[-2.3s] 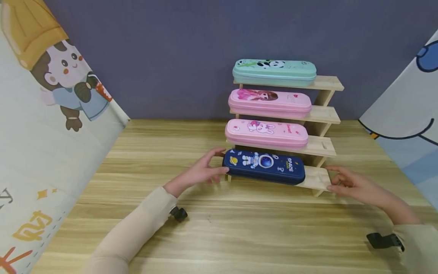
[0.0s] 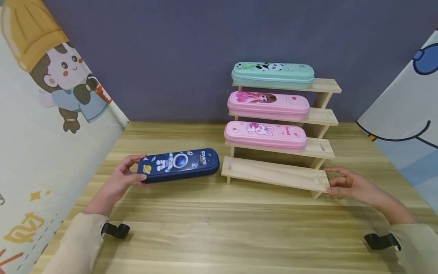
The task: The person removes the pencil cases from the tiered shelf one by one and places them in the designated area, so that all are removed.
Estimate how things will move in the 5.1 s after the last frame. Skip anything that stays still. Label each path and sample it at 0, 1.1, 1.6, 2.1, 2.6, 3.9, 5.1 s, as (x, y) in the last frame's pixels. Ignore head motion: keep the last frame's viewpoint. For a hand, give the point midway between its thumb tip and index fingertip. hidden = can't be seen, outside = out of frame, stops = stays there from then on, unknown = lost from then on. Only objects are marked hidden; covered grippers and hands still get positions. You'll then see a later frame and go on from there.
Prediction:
navy astronaut pencil case: (178, 164) (143, 140) (133, 135) (125, 139) stops
left hand: (147, 167) (120, 153) (116, 149) (111, 149) (111, 152) (105, 149) (210, 124)

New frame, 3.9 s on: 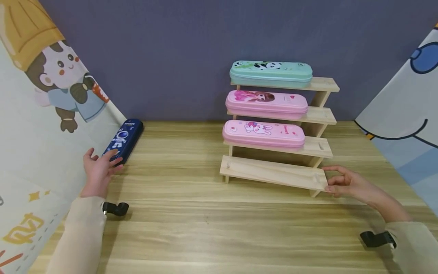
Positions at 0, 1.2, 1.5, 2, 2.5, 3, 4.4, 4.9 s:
pink bunny pencil case: (264, 134) (264, 134) (264, 134) (264, 133) (264, 135) (259, 137) (209, 140) (188, 140)
left hand: (103, 149) (208, 123) (225, 125) (233, 125) (233, 130) (228, 133) (177, 148) (158, 152)

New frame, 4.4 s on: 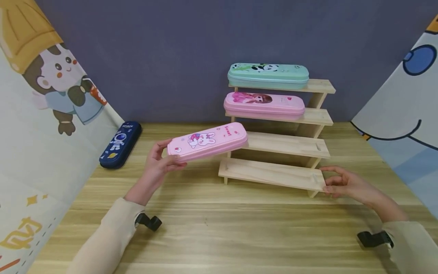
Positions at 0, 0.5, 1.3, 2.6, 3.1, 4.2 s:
pink bunny pencil case: (207, 142) (187, 142) (159, 141) (145, 145) stops
left hand: (175, 149) (156, 154) (139, 154) (133, 161) (132, 161) (137, 141)

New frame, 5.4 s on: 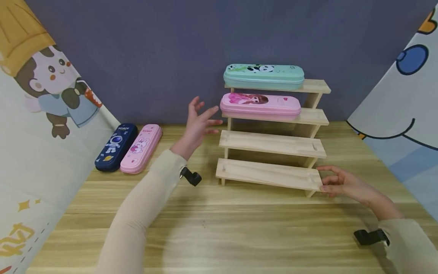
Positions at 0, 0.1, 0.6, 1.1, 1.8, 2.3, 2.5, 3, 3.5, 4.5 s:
pink princess pencil case: (260, 104) (260, 104) (261, 105) (260, 109) (251, 112) (230, 117) (218, 119) (201, 126) (185, 129) (171, 145)
left hand: (209, 101) (214, 98) (230, 96) (236, 103) (225, 115) (204, 126) (194, 132) (181, 143) (167, 147) (162, 160)

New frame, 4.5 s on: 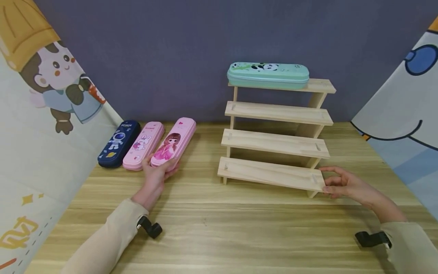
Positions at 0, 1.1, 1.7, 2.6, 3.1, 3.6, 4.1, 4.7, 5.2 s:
pink princess pencil case: (173, 143) (163, 147) stops
left hand: (164, 158) (156, 160) (158, 158) (152, 159) (147, 159) (150, 143) (168, 124) (196, 101) (218, 83)

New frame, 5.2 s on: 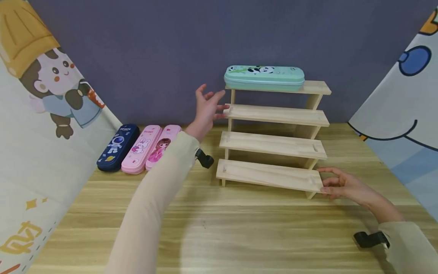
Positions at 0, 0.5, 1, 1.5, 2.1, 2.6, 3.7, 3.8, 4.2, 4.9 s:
mint green panda pencil case: (264, 78) (264, 78) (264, 78) (267, 79) (268, 85) (261, 85) (227, 89) (221, 89) (208, 98) (191, 111)
left hand: (215, 86) (225, 76) (230, 72) (235, 71) (241, 82) (234, 87) (202, 101) (197, 103) (186, 114) (175, 130)

